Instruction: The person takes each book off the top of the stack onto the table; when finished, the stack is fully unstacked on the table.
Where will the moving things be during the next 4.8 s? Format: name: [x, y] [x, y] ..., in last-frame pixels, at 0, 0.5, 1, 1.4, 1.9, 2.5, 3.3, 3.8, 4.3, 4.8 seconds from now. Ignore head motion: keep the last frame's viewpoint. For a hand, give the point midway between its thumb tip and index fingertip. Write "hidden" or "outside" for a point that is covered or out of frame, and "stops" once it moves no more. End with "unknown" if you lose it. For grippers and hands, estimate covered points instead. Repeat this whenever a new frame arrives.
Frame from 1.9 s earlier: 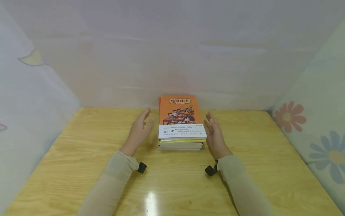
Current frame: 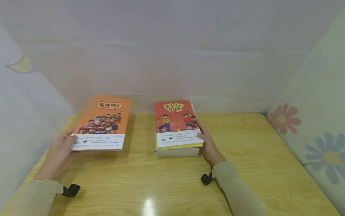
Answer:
red book with children cover and white band: [177, 123] [177, 123] [177, 123] [177, 123] [177, 123] [177, 123] [178, 122] [178, 121] [177, 121] [165, 119]

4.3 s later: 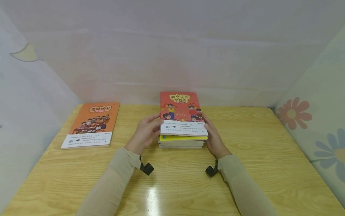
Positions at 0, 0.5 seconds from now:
red book with children cover and white band: [182, 113] [170, 111]
left hand: [158, 116] [144, 112]

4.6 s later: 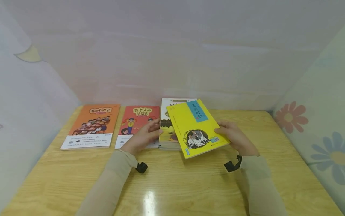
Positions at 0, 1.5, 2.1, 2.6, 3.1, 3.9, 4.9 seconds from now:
yellow book with blue title strip: [196, 127] [223, 128] [218, 126] stops
white book with sunset cover: [169, 124] [169, 124] [169, 124] [169, 124] [180, 119] [182, 119] [192, 122]
right hand: [209, 125] [236, 131] [232, 129] [207, 125] [194, 126] [197, 126] [211, 123]

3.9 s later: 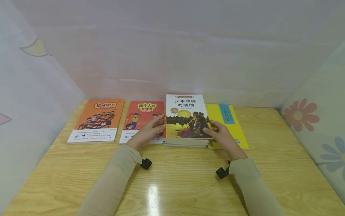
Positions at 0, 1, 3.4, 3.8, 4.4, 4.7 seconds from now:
white book with sunset cover: [187, 116] [198, 118] hidden [260, 125] stops
right hand: [202, 123] [216, 120] unknown

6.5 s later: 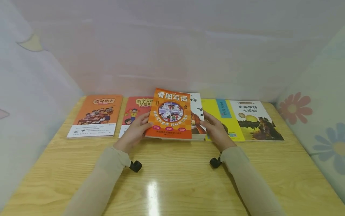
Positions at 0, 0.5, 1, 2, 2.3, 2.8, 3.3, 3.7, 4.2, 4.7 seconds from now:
orange book with round picture: [170, 113] [162, 116] [138, 126] [83, 179] [77, 177] [74, 175] stops
white book with scientist and telescope: [197, 115] [197, 115] [197, 115] [197, 115] [197, 115] [197, 115] [197, 115] [197, 115] [197, 115] [186, 122]
left hand: [146, 116] [135, 120] [110, 132] [47, 187] [39, 187] [39, 185] [62, 165] [121, 135] [153, 120] [161, 112]

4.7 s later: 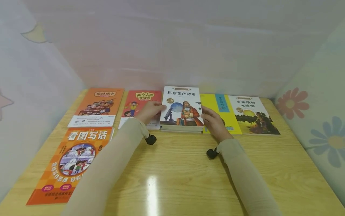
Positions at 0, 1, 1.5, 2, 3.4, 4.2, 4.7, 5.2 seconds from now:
white book with scientist and telescope: [182, 106] [183, 104] [176, 104] [159, 107] [129, 162] stops
left hand: [160, 105] [161, 102] [154, 103] [133, 108] [102, 164] [97, 159] [118, 142] [150, 116]

